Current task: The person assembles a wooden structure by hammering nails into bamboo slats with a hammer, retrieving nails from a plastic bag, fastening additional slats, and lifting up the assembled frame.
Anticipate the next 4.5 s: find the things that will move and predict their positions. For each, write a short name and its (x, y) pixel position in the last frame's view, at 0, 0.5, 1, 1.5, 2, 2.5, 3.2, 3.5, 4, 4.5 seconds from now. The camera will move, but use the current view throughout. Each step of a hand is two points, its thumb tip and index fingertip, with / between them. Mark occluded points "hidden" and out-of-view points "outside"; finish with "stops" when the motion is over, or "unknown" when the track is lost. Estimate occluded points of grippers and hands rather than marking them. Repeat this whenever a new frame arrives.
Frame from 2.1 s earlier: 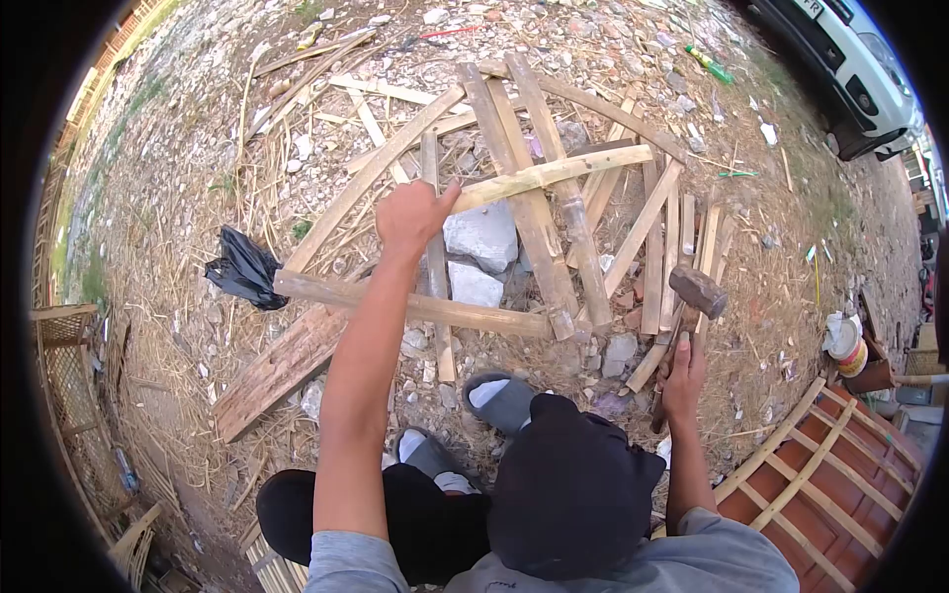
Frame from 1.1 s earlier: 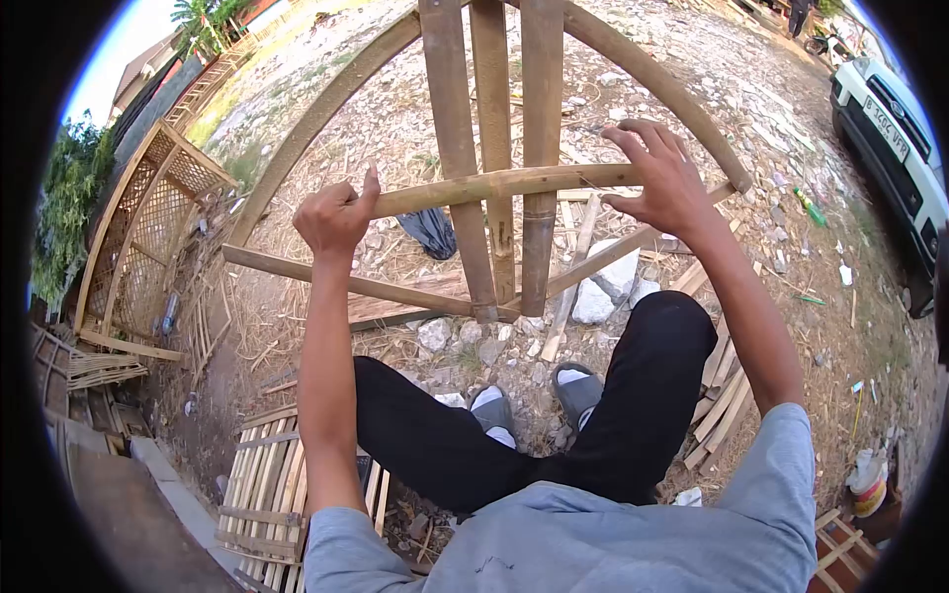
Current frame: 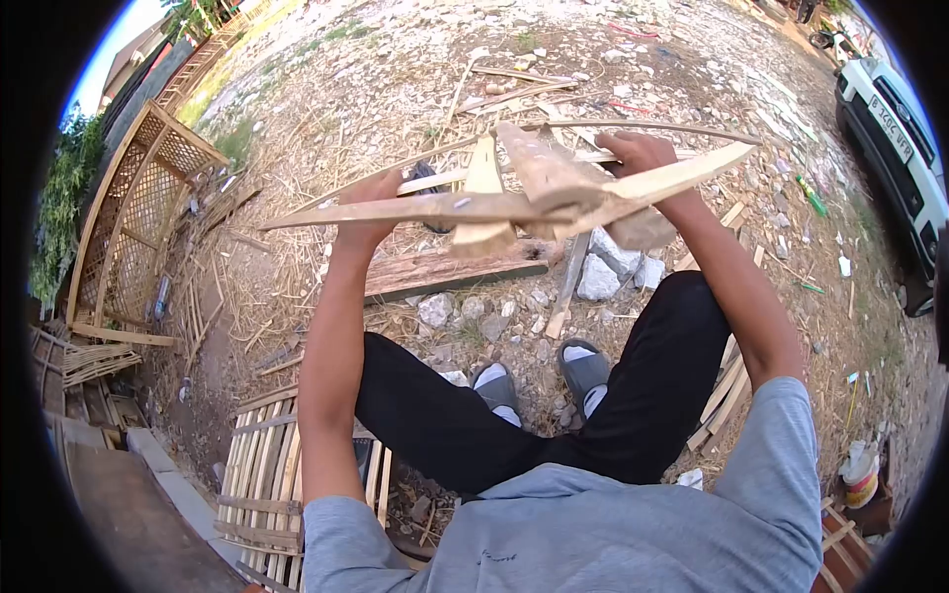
fan-shaped bamboo slat frame: (522, 178) (532, 171) (536, 172) (538, 176) (574, 154) (626, 200) (621, 218) stops
left hand: (412, 194)/(393, 190) (400, 167)/(393, 165) (407, 164)/(400, 164) (411, 160)/(400, 164) (475, 207)/(467, 179) (576, 214)/(566, 230) (586, 261)/(564, 252) (591, 270)/(569, 241) (618, 282)/(616, 254) (612, 276)/(608, 242)
right hand: (608, 161)/(605, 150) (627, 143)/(627, 136) (627, 154)/(633, 150) (624, 158)/(633, 154) (664, 160)/(665, 159) (671, 234)/(674, 232) (644, 373)/(654, 352) (644, 416)/(653, 407) (676, 400)/(685, 398) (664, 254)/(672, 253)

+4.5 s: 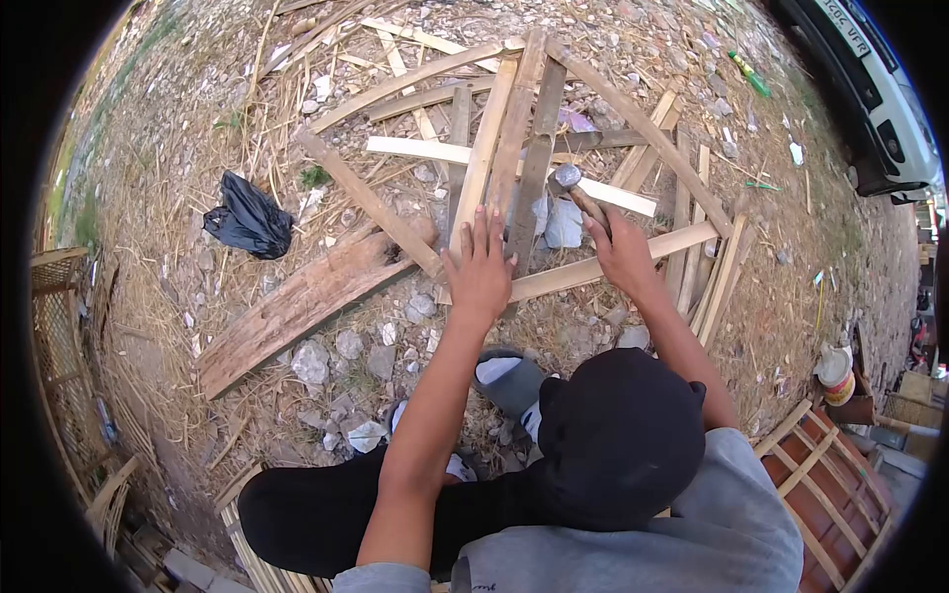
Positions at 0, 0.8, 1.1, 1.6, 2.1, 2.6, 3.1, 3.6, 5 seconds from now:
fan-shaped bamboo slat frame: (509, 163) (503, 165) (506, 162) (501, 160) (502, 157) (502, 153) (503, 150) (526, 173) (517, 180)
hammer with wooden handle: (584, 200) (567, 171) (563, 163) (570, 150) (561, 135) (562, 130) (591, 192) (616, 206) (549, 174)
left hand: (513, 260)/(495, 212) (535, 286)/(495, 212) stops
right hand: (590, 222)/(600, 212) (574, 190)/(584, 178) (571, 187)/(584, 182) (571, 171)/(584, 170) (562, 155)/(574, 158) (561, 155)/(575, 155) (593, 199)/(596, 205) (616, 213)/(612, 220) (540, 166)/(542, 185)

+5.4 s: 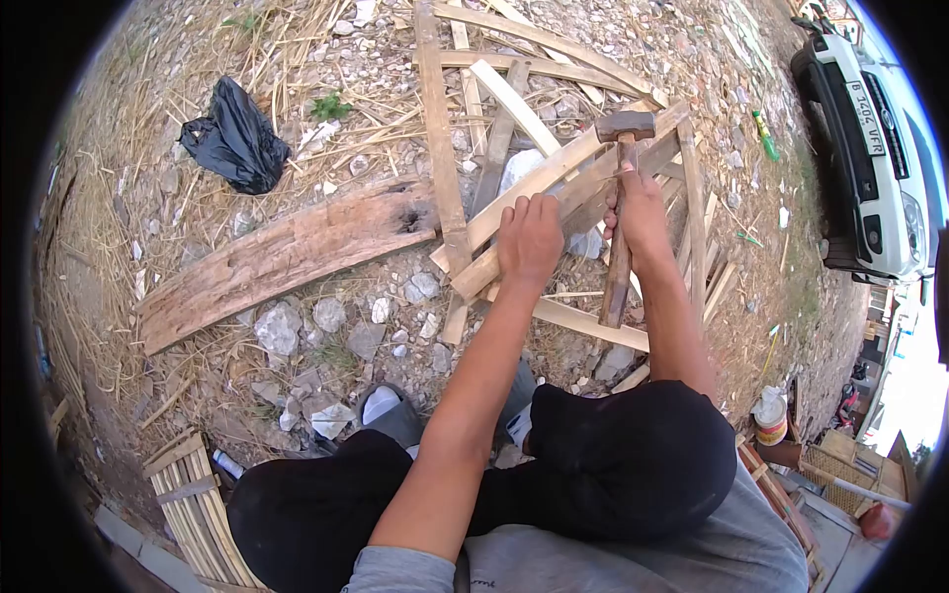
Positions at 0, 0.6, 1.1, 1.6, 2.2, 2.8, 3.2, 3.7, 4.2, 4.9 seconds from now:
fan-shaped bamboo slat frame: (581, 184) (577, 178) (572, 187) (567, 180) (575, 182) (589, 194) (619, 224) (606, 223) (606, 223) (631, 213)
hammer with wooden handle: (624, 178) (577, 192) (614, 160) (591, 199) (602, 205) hidden hidden hidden hidden hidden
left hand: (552, 215)/(549, 214) (554, 217)/(552, 216) (551, 218)/(549, 218) (552, 216)/(552, 213) (554, 221)/(551, 216) (563, 283)/(562, 261) (634, 347)/(633, 323) (577, 387)/(569, 376) (588, 382)/(581, 370) (535, 388)/(528, 364)
right hand: (620, 168)/(611, 185) (583, 187)/(581, 203) (603, 162)/(600, 183) (584, 192)/(591, 205) (602, 217)/(612, 218) (603, 452)/(611, 435) (582, 456)/(579, 437) (591, 450)/(589, 432) (605, 437)/(607, 415) (644, 312)/(656, 292)

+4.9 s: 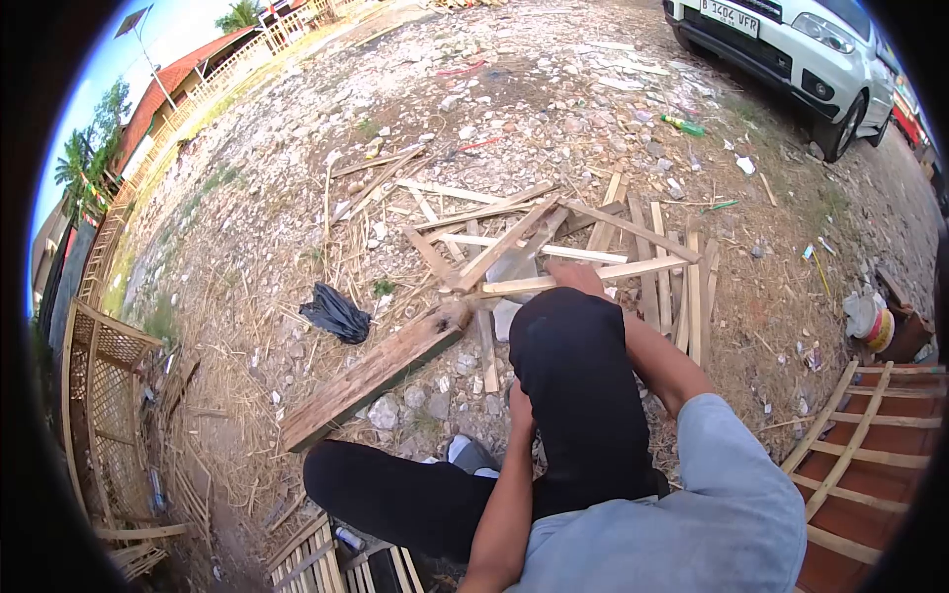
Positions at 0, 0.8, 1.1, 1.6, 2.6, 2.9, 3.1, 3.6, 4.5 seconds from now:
fan-shaped bamboo slat frame: (519, 249) (479, 220) (481, 222) (481, 216) (464, 217) (451, 218) (448, 221) (453, 221) (461, 216)
left hand: (538, 381)/(533, 372) (548, 381)/(543, 375) (551, 383)/(545, 375) (564, 384)/(553, 377) (556, 393)/(553, 371) (555, 392)/(555, 373) (560, 386)/(554, 375) (567, 383)/(565, 373) (543, 376)/(536, 372)
right hand: (550, 288)/(555, 275) (556, 151)/(565, 141) (561, 154)/(567, 145) (557, 150)/(563, 139) (504, 154)/(516, 143) (483, 150)/(496, 135) (480, 149)/(489, 130) (501, 147)/(512, 133) (518, 147)/(528, 133)

